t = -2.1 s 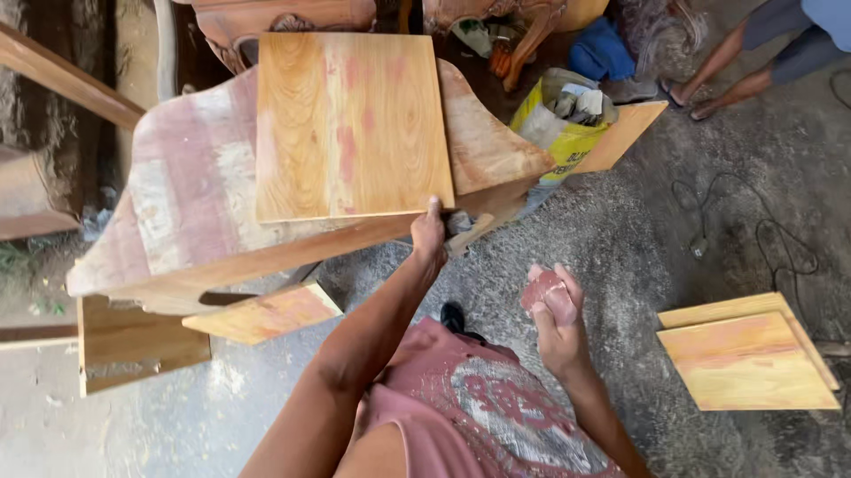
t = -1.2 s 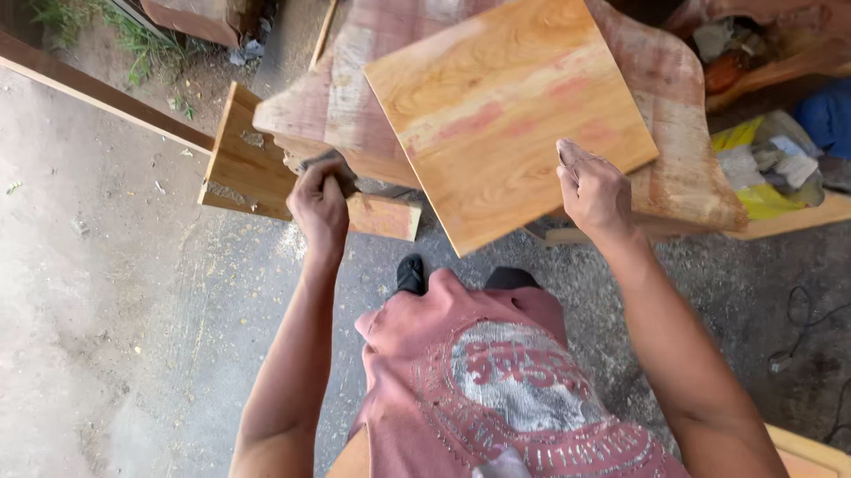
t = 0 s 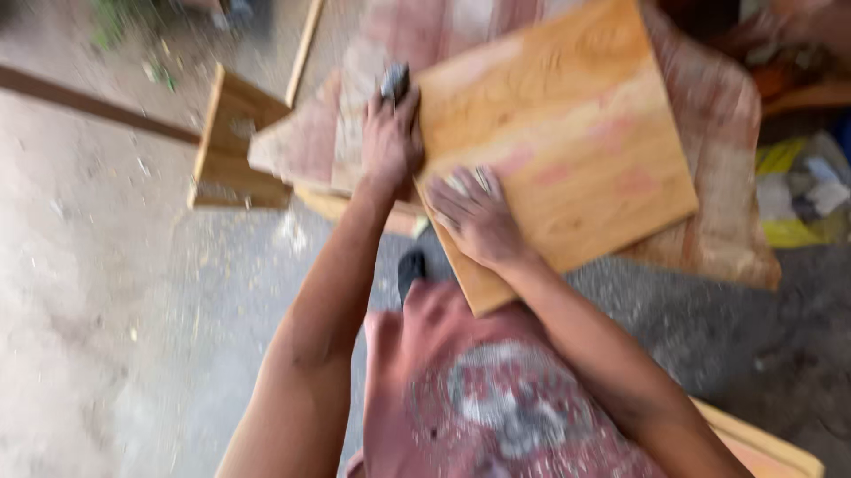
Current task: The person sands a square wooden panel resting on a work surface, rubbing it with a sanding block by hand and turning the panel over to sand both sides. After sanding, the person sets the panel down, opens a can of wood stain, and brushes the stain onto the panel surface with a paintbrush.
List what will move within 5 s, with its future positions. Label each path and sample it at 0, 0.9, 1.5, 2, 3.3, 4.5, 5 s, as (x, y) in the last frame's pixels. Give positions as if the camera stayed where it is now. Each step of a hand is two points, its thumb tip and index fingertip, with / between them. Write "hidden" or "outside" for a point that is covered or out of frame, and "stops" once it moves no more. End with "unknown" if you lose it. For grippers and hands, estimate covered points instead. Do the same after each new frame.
pinkish folded sandpaper pad: (464, 190) (535, 162) (495, 172) (468, 183) (485, 148) (483, 115) (624, 31)
right hand: (466, 201)/(456, 175) (478, 191)/(471, 168) (463, 215)/(449, 193) (463, 202)/(451, 172) (498, 144)/(495, 118) (479, 106)/(480, 80) (570, 29)/(578, 14)

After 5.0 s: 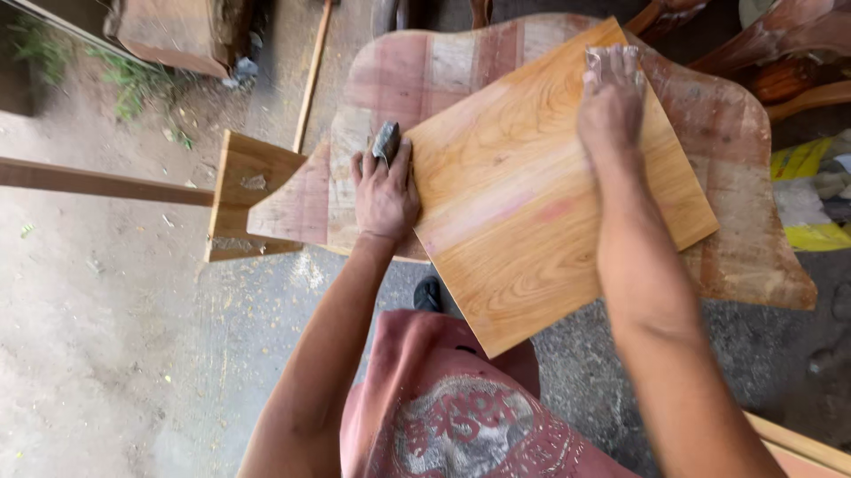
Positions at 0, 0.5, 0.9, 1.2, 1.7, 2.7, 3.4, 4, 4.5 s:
pinkish folded sandpaper pad: (612, 66) (533, 137) (579, 111) (600, 77) (537, 176) (602, 132) (586, 167) (654, 152) (559, 197)
right hand: (555, 70)/(563, 53) (521, 131)/(538, 104) (561, 99)/(565, 86) (554, 89)/(558, 65) (522, 185)/(540, 150) (584, 125)/(598, 100) (573, 166)/(580, 141) (611, 156)/(610, 139) (568, 191)/(564, 165)

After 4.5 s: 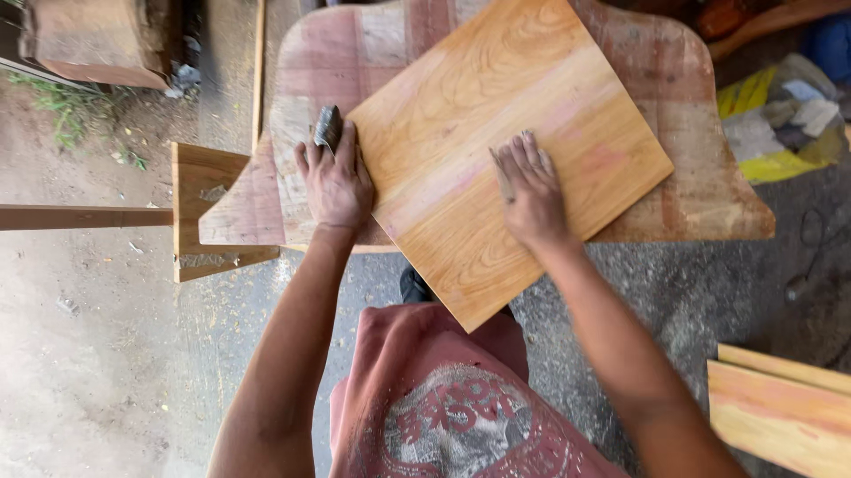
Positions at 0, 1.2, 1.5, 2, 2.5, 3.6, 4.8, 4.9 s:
square wooden panel: (505, 153) (505, 153) (505, 153) (505, 153) (505, 153) (485, 151) (525, 141) (525, 141)
pinkish folded sandpaper pad: (517, 161) (575, 115) (517, 165) (535, 151) (473, 215) (644, 120) (618, 192) (538, 169)
dark gray sanding block: (327, 127) (330, 126) (330, 125) (329, 126) (328, 126) (390, 270) (358, 171) (357, 172)
left hand: (355, 150)/(348, 119) (358, 150)/(350, 118) (359, 154)/(350, 122) (367, 146)/(351, 119) (364, 143)/(348, 117) (435, 265)/(397, 253) (408, 169)/(373, 173) (411, 170)/(373, 173)
right hand: (524, 153)/(517, 128) (541, 137)/(529, 115) (509, 171)/(508, 143) (512, 167)/(513, 131) (480, 218)/(470, 194) (644, 119)/(640, 100) (588, 198)/(573, 181) (525, 189)/(504, 166)

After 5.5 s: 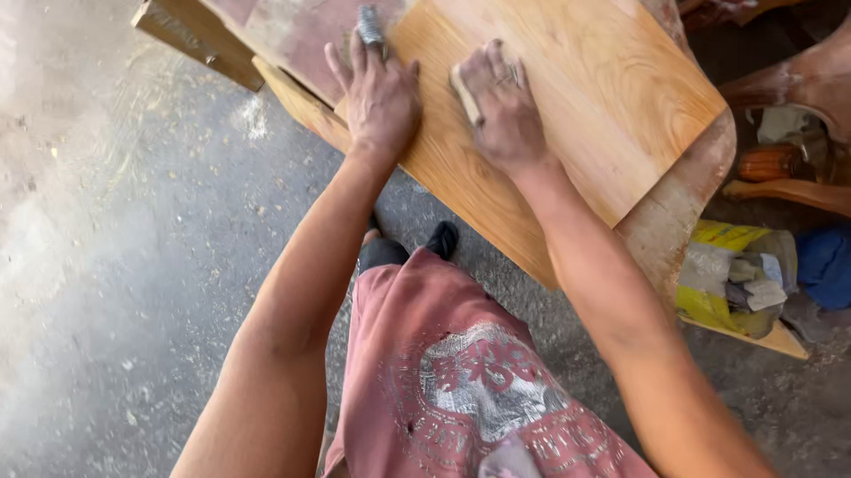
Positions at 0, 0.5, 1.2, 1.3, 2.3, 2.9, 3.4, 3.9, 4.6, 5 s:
square wooden panel: (545, 104) (545, 104) (545, 104) (545, 104) (545, 104) (545, 104) (570, 155) (565, 166) (553, 154) (553, 154)
pinkish folded sandpaper pad: (480, 85) (502, 129) (577, 196) (497, 91) (538, 220) (483, 146) (647, 268) (596, 259) (628, 280) (623, 270)
dark gray sanding block: (371, 27) (362, 21) (365, 22) (365, 17) (365, 17) (373, 76) (380, 120) (519, 114) stops
left hand: (418, 68)/(387, 61) (411, 63)/(377, 48) (417, 49)/(379, 30) (414, 48)/(377, 30) (417, 51)/(379, 26) (415, 35)/(373, 6) (430, 162)/(394, 120) (514, 180)/(509, 123) (509, 185)/(500, 139) (511, 182)/(510, 129)
right hand: (450, 134)/(468, 64) (498, 158)/(500, 125) (547, 196)/(549, 169) (487, 102)/(475, 68) (516, 216)/(519, 193) (478, 171)/(464, 133) (618, 263)/(641, 241) (574, 241)/(600, 229) (612, 252)/(632, 236) (619, 239)/(635, 233)

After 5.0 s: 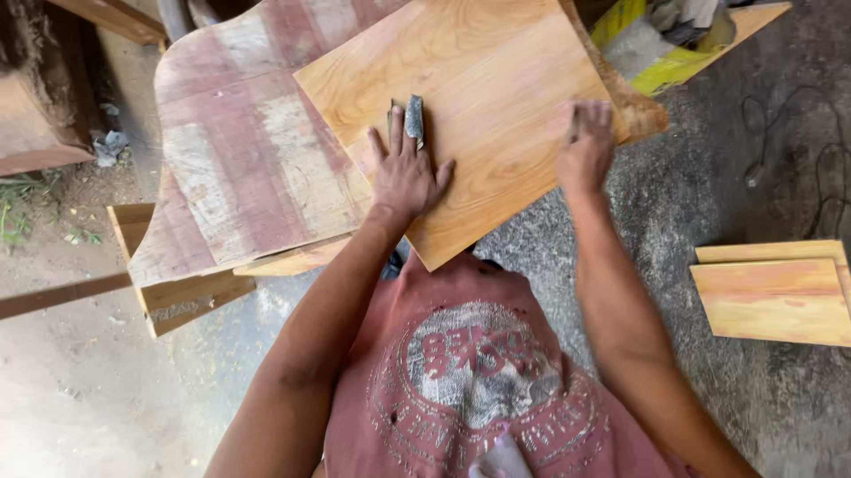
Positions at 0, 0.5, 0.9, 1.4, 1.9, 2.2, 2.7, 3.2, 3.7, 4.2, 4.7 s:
pinkish folded sandpaper pad: (585, 119) (518, 161) (532, 152) (599, 105) (488, 136) (621, 63) (528, 88) (518, 116) (521, 159) (602, 123) (522, 116)
dark gray sanding block: (414, 119) (414, 120) (413, 120) (412, 122) (409, 122) (320, 117) (316, 113) stops
left hand: (456, 156)/(418, 129) (458, 157)/(422, 131) (458, 156)/(419, 131) (456, 160)/(418, 145) (454, 164)/(419, 147) (379, 125)/(341, 94) (356, 124)/(341, 132) (358, 122)/(341, 123) (360, 122)/(341, 121) (358, 121)/(329, 106) (359, 117)/(330, 110)
right hand: (559, 106)/(564, 91) (521, 148)/(517, 118) (522, 140)/(504, 130) (562, 108)/(557, 86) (492, 141)/(474, 108) (583, 80)/(602, 33) (496, 87)/(486, 64) (499, 111)/(492, 81) (516, 150)/(521, 128) (562, 124)/(561, 110) (506, 122)/(498, 95)

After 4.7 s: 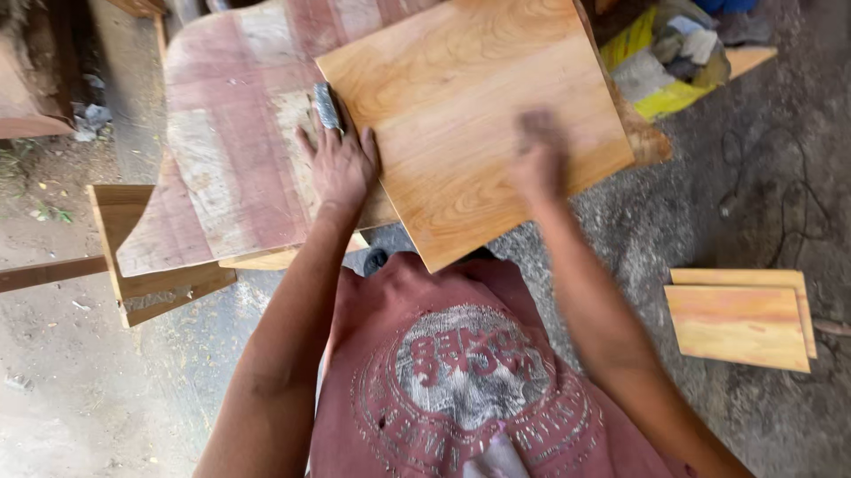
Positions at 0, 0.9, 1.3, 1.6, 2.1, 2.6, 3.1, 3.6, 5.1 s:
square wooden panel: (475, 119) (475, 119) (475, 119) (465, 123) (452, 146) stops
pinkish folded sandpaper pad: (536, 130) outside hidden hidden hidden hidden hidden hidden hidden
dark gray sanding block: (327, 108) (324, 215) (359, 256) (357, 241) (384, 214) (364, 232) (347, 246) (387, 324) (336, 196)
left hand: (375, 116)/(345, 106) (329, 219)/(272, 210) (376, 264)/(326, 263) (370, 263)/(328, 238) (409, 206)/(372, 198) (391, 223)/(360, 208) (378, 234)/(349, 230) (400, 320)/(389, 313) (366, 201)/(334, 190)
right hand: (520, 135)/(515, 107) outside outside (537, 108)/(563, 80) (468, 119)/(453, 69) (464, 124)/(449, 73) (460, 121)/(446, 71) (461, 119)/(447, 70) (466, 123)/(454, 71)

